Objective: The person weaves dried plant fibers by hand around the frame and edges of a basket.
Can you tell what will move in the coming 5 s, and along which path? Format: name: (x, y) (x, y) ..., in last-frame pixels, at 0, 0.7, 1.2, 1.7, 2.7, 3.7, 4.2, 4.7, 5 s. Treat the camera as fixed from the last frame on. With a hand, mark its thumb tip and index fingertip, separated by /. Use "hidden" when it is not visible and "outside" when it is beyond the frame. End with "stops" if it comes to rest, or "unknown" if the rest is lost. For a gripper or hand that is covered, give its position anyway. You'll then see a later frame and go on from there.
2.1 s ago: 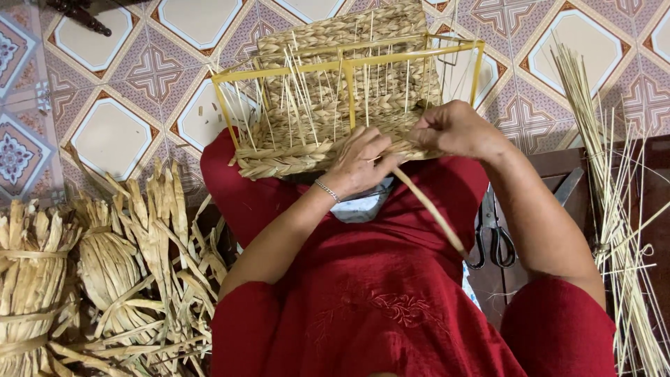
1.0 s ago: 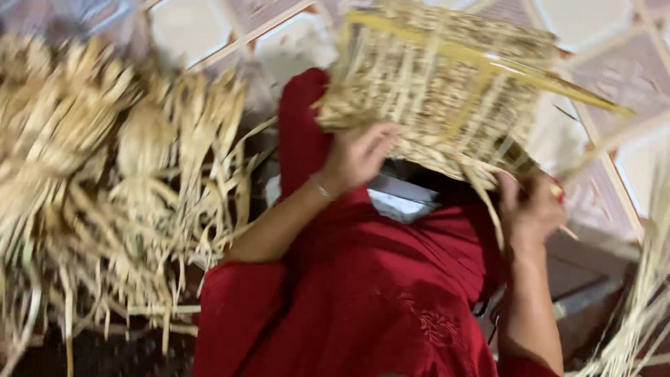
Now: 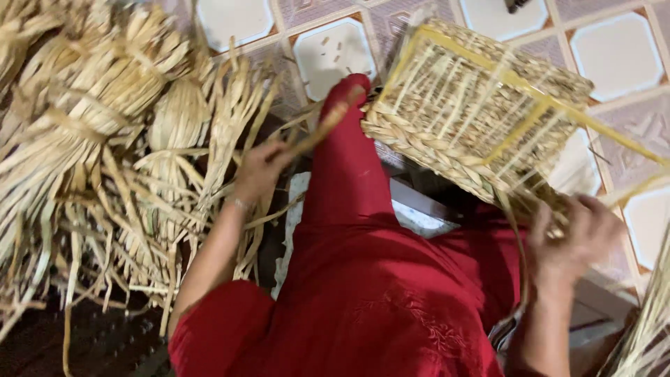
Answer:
woven basket with yellow frame: (482, 117) (492, 129) (485, 131) (492, 127) (496, 137) (481, 129) (482, 127) (486, 130) (473, 129)
dried fiber strand: (314, 136) (461, 210) (611, 284) (629, 262) (635, 298) (609, 306) (620, 313) (645, 265) (631, 295)
left hand: (292, 154)/(292, 148) (403, 208)/(400, 192) (491, 187)/(502, 169) (489, 199)/(489, 196) (496, 212)/(516, 200) (506, 176)/(528, 141) (514, 183)/(527, 182) (495, 202)/(527, 192) (493, 205)/(505, 196)

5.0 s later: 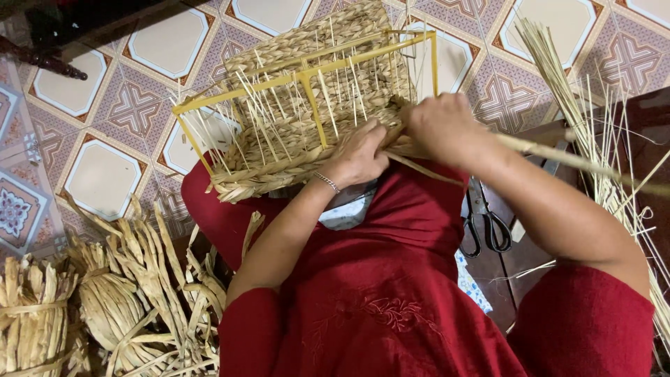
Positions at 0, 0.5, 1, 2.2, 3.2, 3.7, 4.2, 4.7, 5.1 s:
woven basket with yellow frame: (312, 107) (313, 103) (316, 100) (310, 105) (305, 108) (306, 96) (322, 98) (317, 95) (289, 104)
dried fiber strand: (523, 146) (496, 128) (511, 157) (513, 129) (415, 139) hidden hidden hidden hidden
dried fiber strand: (249, 232) (249, 232) (249, 232) (249, 232) (249, 232) (249, 232) (220, 223) (197, 216) (345, 177)
left hand: (379, 150)/(381, 137) (386, 145)/(382, 149) (389, 123)/(383, 116) (394, 145)/(415, 117) (392, 125)/(384, 121) (394, 132)/(390, 106) (251, 205)/(213, 190) (202, 221)/(202, 214) (339, 184)/(331, 172)
right hand: (414, 127)/(418, 125) (407, 140)/(419, 126) (412, 133)/(422, 128) (417, 151)/(417, 148) (409, 127)/(431, 131) (417, 137)/(431, 142) (431, 132)/(447, 131) (432, 128)/(441, 117) (363, 186)/(354, 174)

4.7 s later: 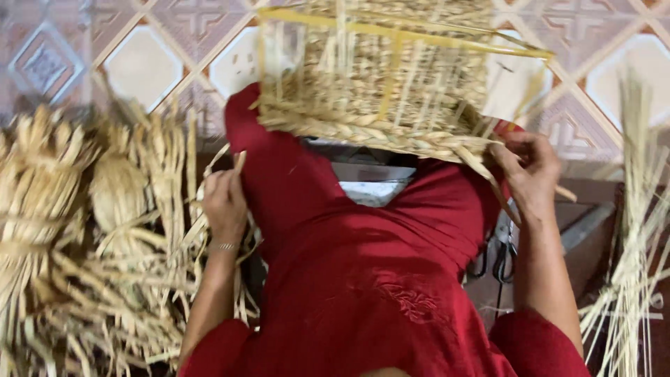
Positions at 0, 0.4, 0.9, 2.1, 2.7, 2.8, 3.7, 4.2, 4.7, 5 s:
woven basket with yellow frame: (387, 79) (365, 79) (372, 84) (375, 83) (380, 84) (372, 84) (369, 82) (368, 82) (377, 84) (366, 86)
dried fiber strand: (237, 168) (397, 168) (534, 144) (589, 153) (618, 140) (613, 154) (571, 183) (567, 156) (635, 132) (519, 74)
left hand: (236, 174)/(237, 167) (389, 173)/(384, 160) (443, 151)/(447, 137) (440, 124)/(455, 98) (462, 165)/(453, 153) (468, 161)/(451, 147) (460, 129)/(457, 120) (462, 130)/(471, 128) (464, 148)/(470, 137) (458, 132)/(462, 113)
right hand: (495, 143)/(507, 134) (413, 182)/(406, 168) outside (473, 173)/(496, 163) (504, 135)/(516, 130) (501, 138)/(511, 134) (487, 140)/(503, 133) (510, 166)/(516, 156) (522, 122)/(519, 118) (523, 119)/(527, 120)

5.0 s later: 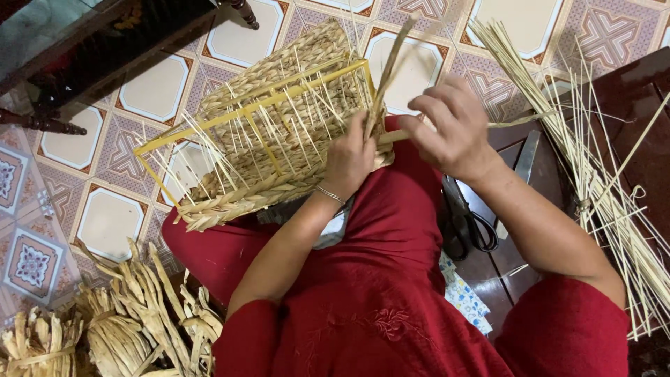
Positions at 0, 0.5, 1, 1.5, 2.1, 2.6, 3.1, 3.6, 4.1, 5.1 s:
woven basket with yellow frame: (270, 131) (271, 136) (270, 134) (270, 133) (239, 123) (262, 128) (264, 135) (262, 125) (247, 130) (263, 124)
dried fiber strand: (389, 68) (356, 56) (354, 70) (381, 87) (370, 115) (339, 188) (332, 206) hidden hidden hidden
left hand: (369, 136)/(364, 118) (371, 140)/(373, 137) (385, 126)/(374, 148) (387, 133)/(382, 145) (307, 101)/(300, 112) (215, 195)/(211, 181) (226, 181)/(230, 176) (227, 175)/(229, 184) (250, 193)/(220, 168) (251, 189)/(247, 189)
right hand: (404, 108)/(407, 108) (383, 118)/(370, 107) (398, 119)/(396, 123) (415, 108)/(411, 116) (408, 79)/(395, 90) (321, 183)/(315, 169) (261, 245)/(246, 233) (301, 180)/(310, 176) (291, 167)/(297, 158) (272, 169)/(298, 165)

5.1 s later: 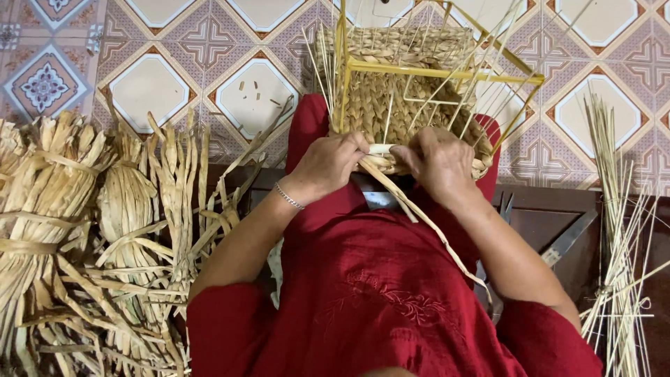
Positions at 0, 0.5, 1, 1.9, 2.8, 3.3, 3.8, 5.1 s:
woven basket with yellow frame: (414, 99) (411, 95) (412, 96) (412, 96) (367, 111) (359, 116) (357, 109) (413, 105)
loose bunch of dried fibers: (183, 204) (183, 204) (183, 204) (183, 204) (183, 204) (220, 239) (231, 222) (231, 222)
left hand: (365, 152)/(362, 150) (363, 128)/(370, 129) (367, 167)/(386, 134) (382, 147)/(376, 153) (243, 164)/(226, 151) (241, 244)/(198, 217) (202, 229)/(199, 236) (379, 156)/(380, 132)
right hand: (394, 143)/(418, 151) (400, 166)/(403, 162) (418, 154)/(407, 146) (405, 147)/(423, 143) (383, 179)/(377, 161) (383, 179)/(379, 164) (388, 174)/(382, 160) (652, 177)/(657, 178)

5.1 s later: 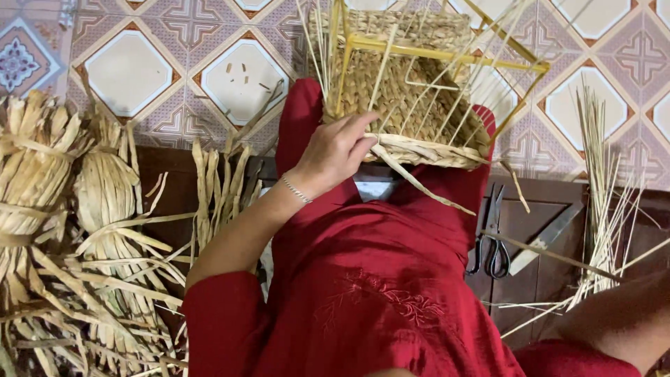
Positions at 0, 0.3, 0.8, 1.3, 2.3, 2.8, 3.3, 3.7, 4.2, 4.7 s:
dried fiber strand: (555, 257) (526, 198) (514, 169) (508, 177) (461, 220) (440, 207) (428, 176) (559, 169) (448, 65) (402, 61)
left hand: (372, 141)/(374, 116) (377, 143)/(377, 140) (376, 153)/(373, 150) (378, 135)/(390, 113) (405, 148)/(401, 144) (393, 143)/(389, 136) (393, 138)/(417, 128) (405, 156)/(406, 149) (397, 135)/(392, 122) (402, 151)/(387, 161)
right hand: (637, 166)/(641, 167) (445, 158)/(448, 153) (387, 145)/(404, 148) (415, 179)/(421, 171) (436, 150)/(437, 153) (415, 155)/(436, 161) (427, 185)/(437, 178) (457, 159)/(464, 141) (408, 164)/(415, 162) (417, 128)/(410, 112)

